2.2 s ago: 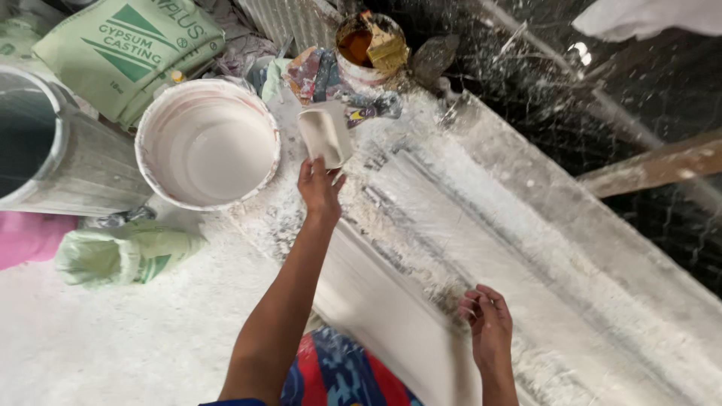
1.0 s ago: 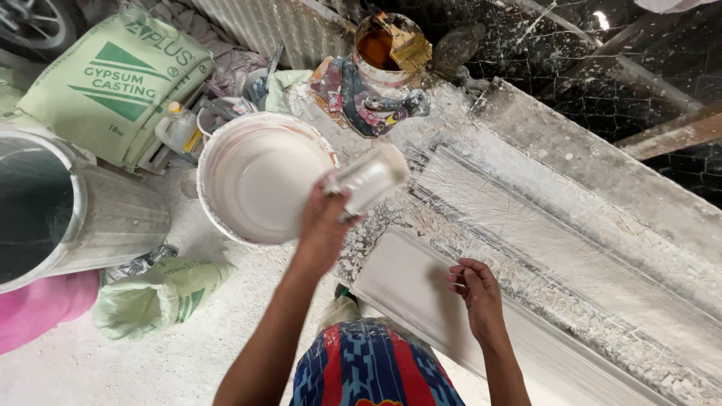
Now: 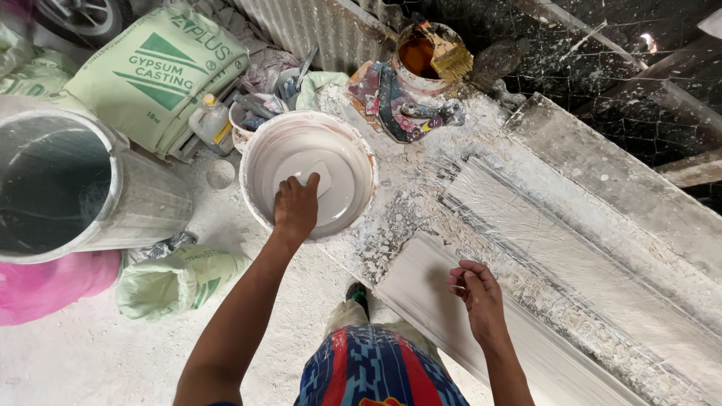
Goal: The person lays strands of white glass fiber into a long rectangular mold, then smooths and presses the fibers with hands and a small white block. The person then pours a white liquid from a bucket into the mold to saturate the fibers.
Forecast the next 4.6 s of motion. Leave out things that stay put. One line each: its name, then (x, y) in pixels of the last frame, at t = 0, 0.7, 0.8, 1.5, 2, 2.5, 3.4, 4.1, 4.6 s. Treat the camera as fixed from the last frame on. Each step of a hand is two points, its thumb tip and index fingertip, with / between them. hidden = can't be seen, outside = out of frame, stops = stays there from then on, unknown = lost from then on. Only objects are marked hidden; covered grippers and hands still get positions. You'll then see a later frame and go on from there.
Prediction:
small white plastic scoop: (315, 180) (323, 170) (324, 162) (461, 174) (456, 179) (456, 176) (542, 231) (694, 343) outside
left hand: (306, 207)/(311, 182) (302, 183)/(302, 169) (302, 174)/(302, 160) (438, 182)/(437, 165) (440, 179)/(440, 167) (444, 174)/(445, 162) (531, 225)/(537, 207) (684, 336)/(690, 318) outside
right hand: (470, 273)/(462, 265) (487, 276)/(478, 266) (494, 278)/(485, 268) (565, 326)/(558, 314) (571, 364)/(568, 353) (565, 357)/(561, 344) outside outside outside

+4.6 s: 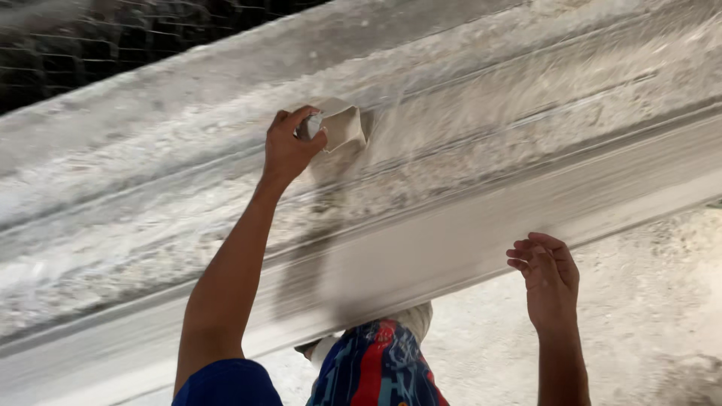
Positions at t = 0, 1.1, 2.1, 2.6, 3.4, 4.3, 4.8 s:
small white plastic scoop: (335, 127) (516, 67) (575, 53) (432, 94) (272, 128) (91, 212) (52, 307)
left hand: (322, 132)/(314, 109) (680, 23)/outside outside (591, 65)/(576, 45) (278, 192)/(246, 173) outside outside
right hand: (538, 250)/(531, 238) outside outside outside (426, 161)/(416, 159) (68, 254)/(62, 240) outside

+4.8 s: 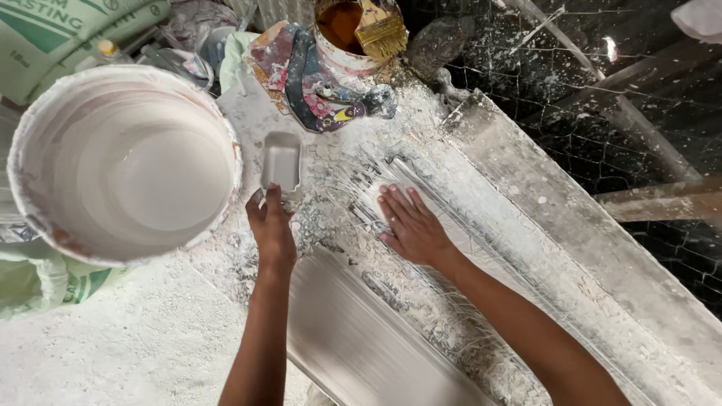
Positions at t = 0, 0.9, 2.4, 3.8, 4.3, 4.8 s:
small white plastic scoop: (281, 162) (241, 211) (241, 211) hidden hidden hidden
left hand: (273, 189)/(266, 189) (330, 246)/(302, 231) outside outside outside outside
right hand: (381, 232)/(382, 196) (383, 202)/(386, 166) outside outside outside outside

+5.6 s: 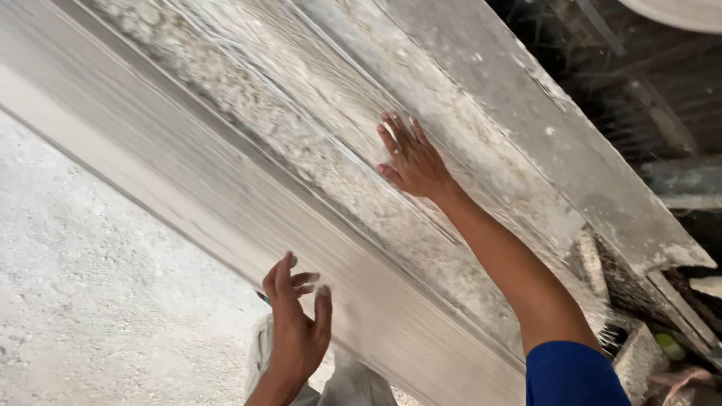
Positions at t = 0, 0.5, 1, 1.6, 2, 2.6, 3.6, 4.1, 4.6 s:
left hand: (325, 289)/(290, 253) (268, 268)/(224, 235) (271, 226)/(227, 188) (22, 128)/outside outside outside outside outside outside
right hand: (380, 164)/(381, 123) (339, 123)/(342, 79) (308, 111)/(307, 65) outside outside outside outside outside outside

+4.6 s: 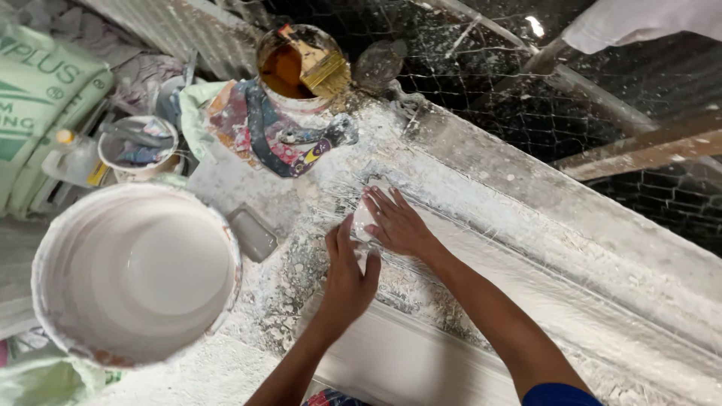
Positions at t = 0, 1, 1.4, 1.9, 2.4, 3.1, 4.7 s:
left hand: (374, 253)/(351, 216) (346, 201)/(349, 203) (342, 179)/(373, 192) (464, 236)/(493, 249) (553, 287)/(576, 291) (686, 350)/(709, 356) outside
right hand: (364, 226)/(364, 194) (470, 210)/(444, 231) (495, 259)/(488, 255) (519, 298)/(527, 286) (570, 338)/(588, 329) outside outside

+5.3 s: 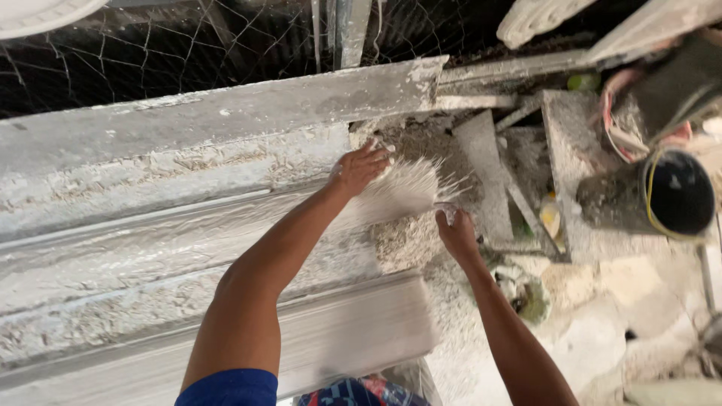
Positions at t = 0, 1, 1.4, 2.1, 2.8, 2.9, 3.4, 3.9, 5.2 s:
left hand: (355, 178)/(385, 170) (404, 199)/(405, 179) (417, 201)/(426, 169) (411, 187)/(405, 186) (378, 190)/(369, 194) (403, 193)/(398, 192) (425, 201)/(403, 181) (389, 250)/(380, 241) (350, 241)/(333, 232)
right hand: (437, 209)/(437, 204) (453, 143)/(446, 135) (427, 174)/(425, 173) (455, 158)/(452, 150) (414, 185)/(406, 167) (416, 188)/(407, 174) (419, 183)/(426, 155) (404, 214)/(388, 184) (337, 220)/(312, 200)

